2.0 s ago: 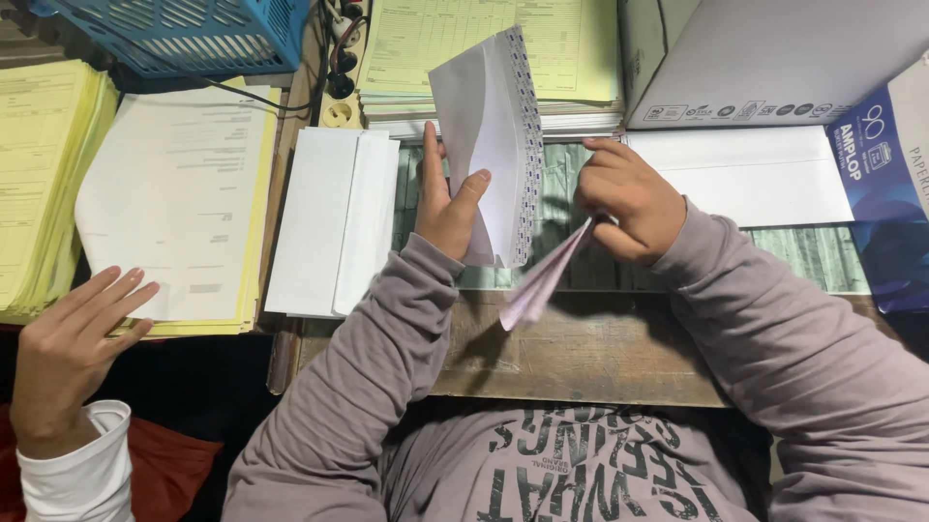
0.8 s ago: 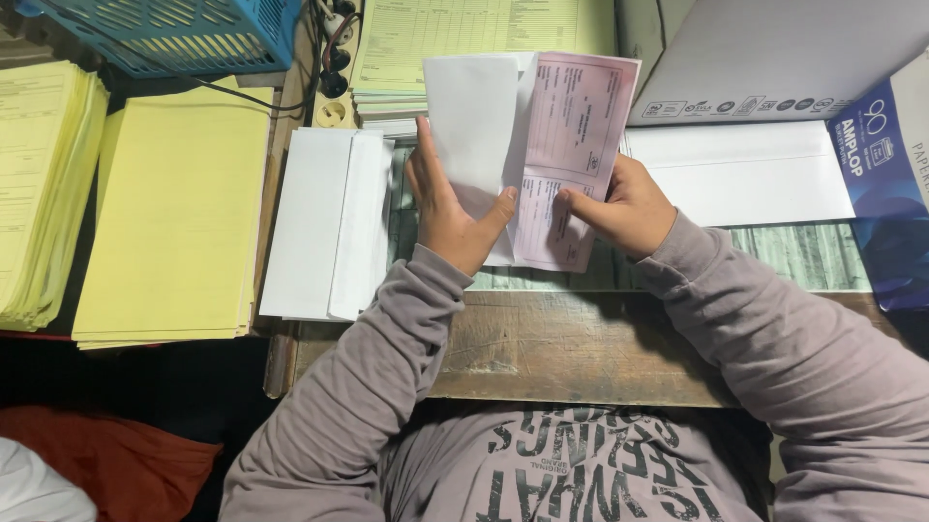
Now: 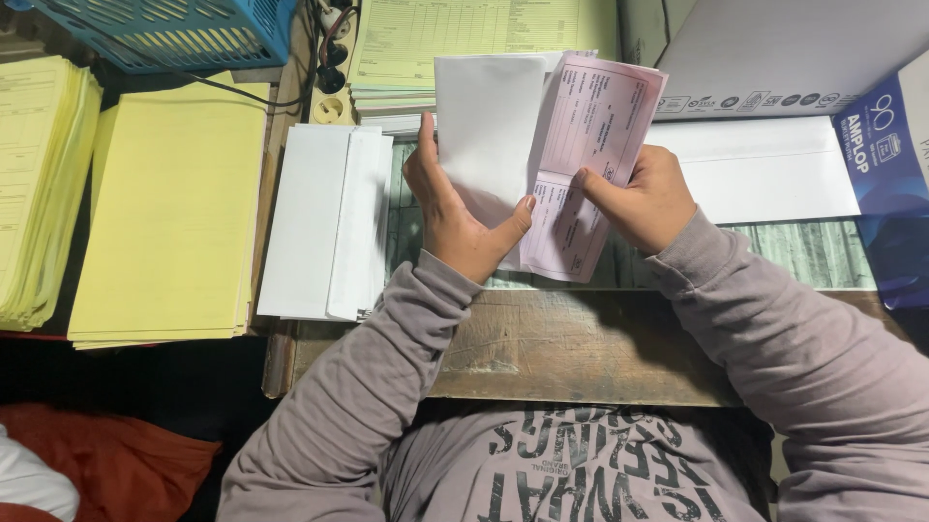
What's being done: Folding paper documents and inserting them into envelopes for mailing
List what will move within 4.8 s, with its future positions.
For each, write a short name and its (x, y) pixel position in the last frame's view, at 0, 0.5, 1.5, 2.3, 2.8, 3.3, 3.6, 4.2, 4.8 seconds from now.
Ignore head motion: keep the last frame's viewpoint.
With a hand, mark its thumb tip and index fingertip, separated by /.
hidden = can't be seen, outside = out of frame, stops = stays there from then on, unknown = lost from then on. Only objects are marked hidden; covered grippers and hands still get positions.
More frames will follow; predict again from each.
white envelope with patterned flap: (491, 157) (489, 156) (508, 144) (524, 154) (530, 159) (518, 158) (525, 164) (515, 158) (517, 165)
folded pink form: (586, 170) (585, 172) (588, 163) (611, 164) (601, 173) (569, 146) hidden hidden hidden
left hand: (532, 199)/(422, 114) (537, 200)/(419, 112) (547, 202)/(430, 106) (493, 162)/(491, 149) (492, 167)/(499, 156) (508, 171)/(502, 146) (509, 174)/(499, 144) (509, 173)/(486, 148) (501, 171)/(485, 137)
right hand: (575, 166)/(576, 175) (574, 166)/(587, 188) (570, 169)/(574, 182) (604, 150)/(601, 118) (591, 154)/(597, 110) (572, 174)/(565, 142) (561, 175)/(551, 154) (579, 155)/(595, 117) (582, 155)/(586, 129)

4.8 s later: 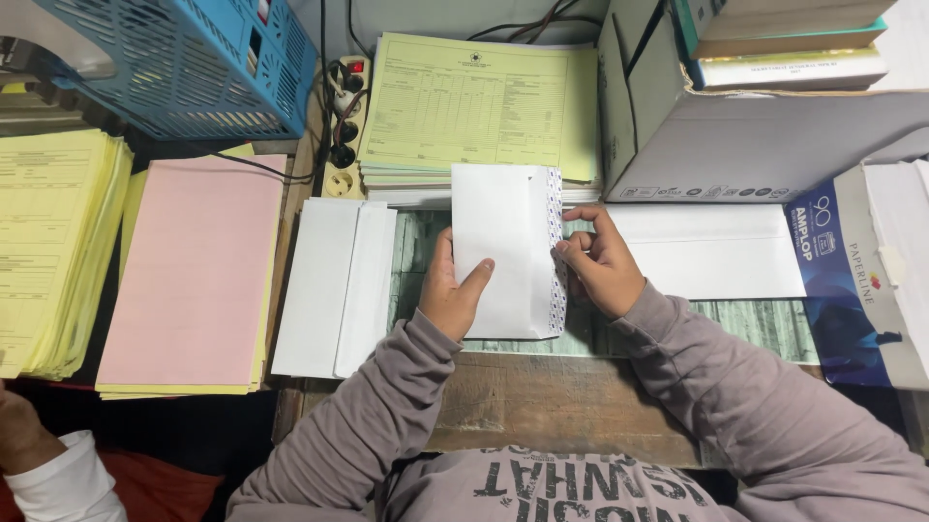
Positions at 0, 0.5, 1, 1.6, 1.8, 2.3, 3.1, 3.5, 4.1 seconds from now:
white envelope with patterned flap: (505, 251) (503, 246) (504, 264) (507, 265) (515, 264) (527, 271) (522, 268) (405, 254) (339, 288)
left hand: (491, 259)/(477, 229) (487, 258)/(472, 227) (502, 266)/(488, 237) (504, 274)/(476, 233) (511, 276)/(477, 221) (505, 278)/(477, 211) (541, 325)/(487, 221) (432, 308)/(376, 216) (381, 303)/(291, 226)
right hand: (562, 243)/(566, 219) (551, 249)/(557, 247) (546, 250)/(543, 260) (533, 257)/(544, 220) (537, 256)/(544, 259) (553, 261)/(561, 272) (543, 276)/(547, 281) (549, 274)/(539, 272) (580, 194)/(566, 182)

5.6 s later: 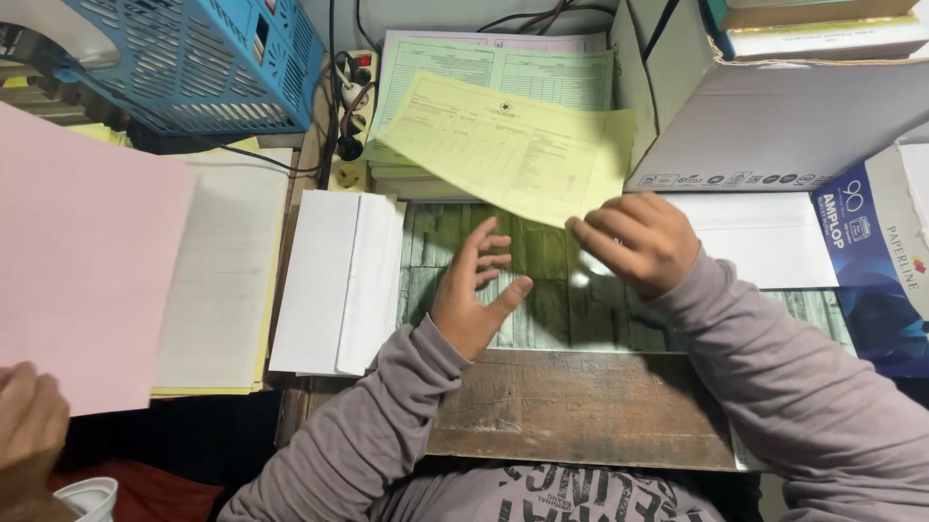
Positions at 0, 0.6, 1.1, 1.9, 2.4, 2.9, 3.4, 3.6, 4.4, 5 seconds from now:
yellow printed form: (508, 149) (473, 210) (542, 232) (539, 318) (539, 291) (543, 291) (527, 292) (528, 292) (522, 300) (518, 299)
left hand: (530, 281)/(492, 223) (452, 247)/(462, 297) (510, 286)/(525, 260) (558, 401)/(535, 298) (548, 348)/(533, 281) (562, 358)/(539, 280) (548, 346)/(539, 277) (522, 346)/(526, 274) (535, 365)/(538, 285) (535, 366)/(546, 291)
right hand: (576, 230)/(576, 227) (552, 343)/(553, 311) (657, 269)/(588, 241) (647, 284)/(642, 220) (647, 253)/(680, 205) (642, 256)/(669, 225) (594, 306)/(591, 275) (607, 296)/(587, 278) (579, 329)/(566, 283) (570, 330)/(559, 284)

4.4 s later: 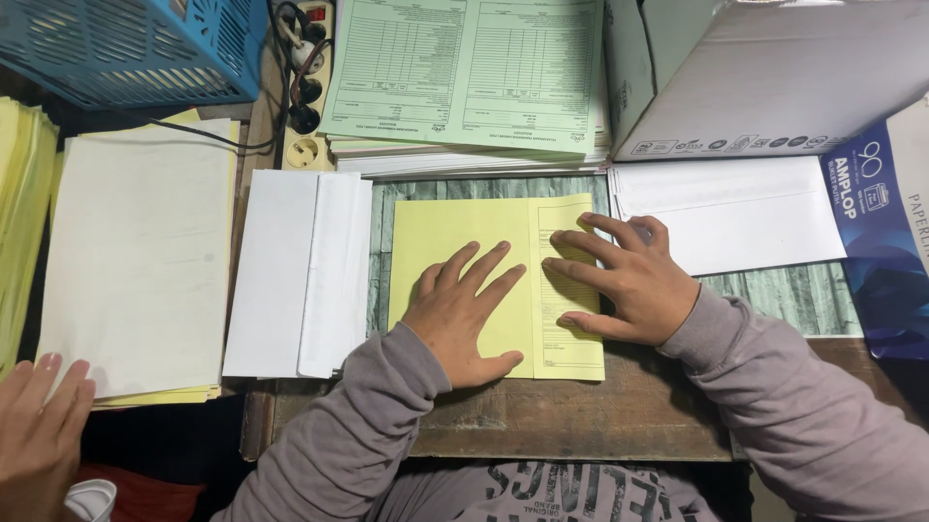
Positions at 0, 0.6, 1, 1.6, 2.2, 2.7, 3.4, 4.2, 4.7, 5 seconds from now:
yellow printed form: (499, 289) (495, 288) (494, 288) (492, 288) (495, 287) (494, 288) (495, 287) (552, 195) (536, 262) (542, 277)
left hand: (516, 358)/(518, 270) (516, 359)/(527, 277) (530, 363)/(528, 275) (529, 367)/(524, 277) (532, 365)/(528, 274) (532, 363)/(527, 275) (532, 363)/(525, 265) (532, 307)/(491, 229) (447, 351)/(433, 316) (510, 324)/(515, 279)
right hand: (564, 317)/(549, 266) (554, 319)/(541, 267) (552, 320)/(539, 267) (594, 305)/(579, 258) (594, 312)/(577, 255) (625, 358)/(594, 308) (579, 279)/(550, 228) (639, 269)/(631, 232) (616, 264)/(627, 269) (629, 253)/(623, 271)

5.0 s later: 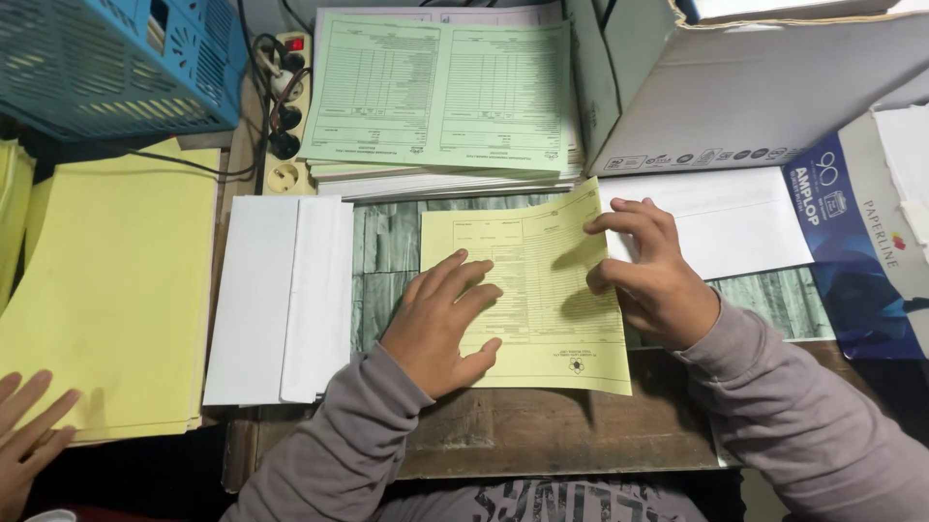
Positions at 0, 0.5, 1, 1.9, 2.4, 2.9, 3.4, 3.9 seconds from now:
yellow printed form: (523, 294) (515, 304) (492, 298) (483, 299) stops
left hand: (493, 342)/(496, 297) (500, 348)/(501, 291) (489, 329)/(483, 249) (505, 346)/(486, 269) (508, 352)/(485, 269) (508, 352)/(485, 270) (511, 382)/(485, 270) (514, 382)/(487, 261)
right hand: (606, 268)/(601, 286) (570, 307)/(546, 297) (537, 322)/(530, 287) (535, 323)/(531, 262) (538, 325)/(529, 258) (573, 353)/(527, 301) (586, 337)/(557, 308) (523, 297)/(561, 202)

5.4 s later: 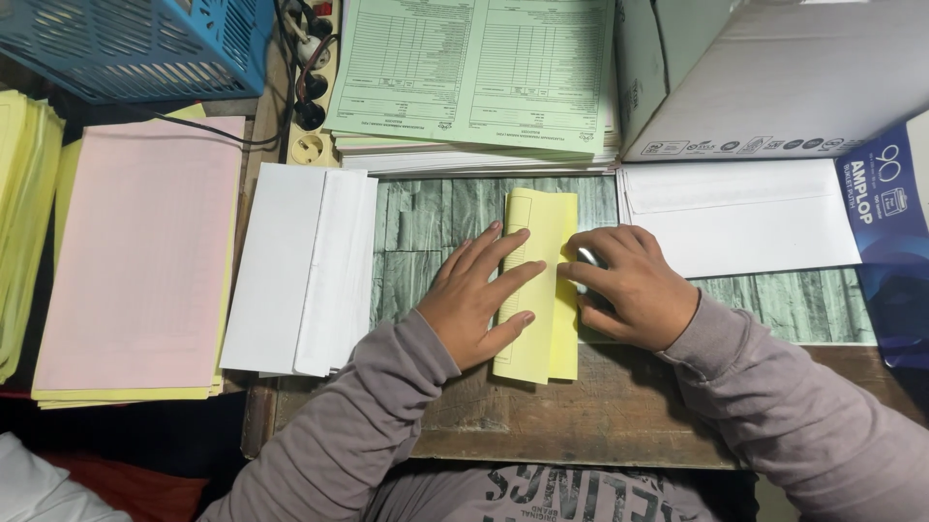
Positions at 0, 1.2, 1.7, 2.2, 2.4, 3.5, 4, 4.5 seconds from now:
left hand: (527, 315)/(541, 267) (555, 331)/(542, 253) (554, 334)/(542, 256) (556, 337)/(541, 253) (559, 340)/(538, 253) (551, 410)/(515, 302) (552, 358)/(520, 318) (574, 309)/(543, 243)
right hand: (584, 302)/(562, 277) (570, 299)/(563, 259) (568, 300)/(563, 257) (581, 295)/(553, 245) (582, 294)/(554, 246) (523, 269)/(498, 212) (585, 230)/(579, 203) (711, 238)/(694, 179)

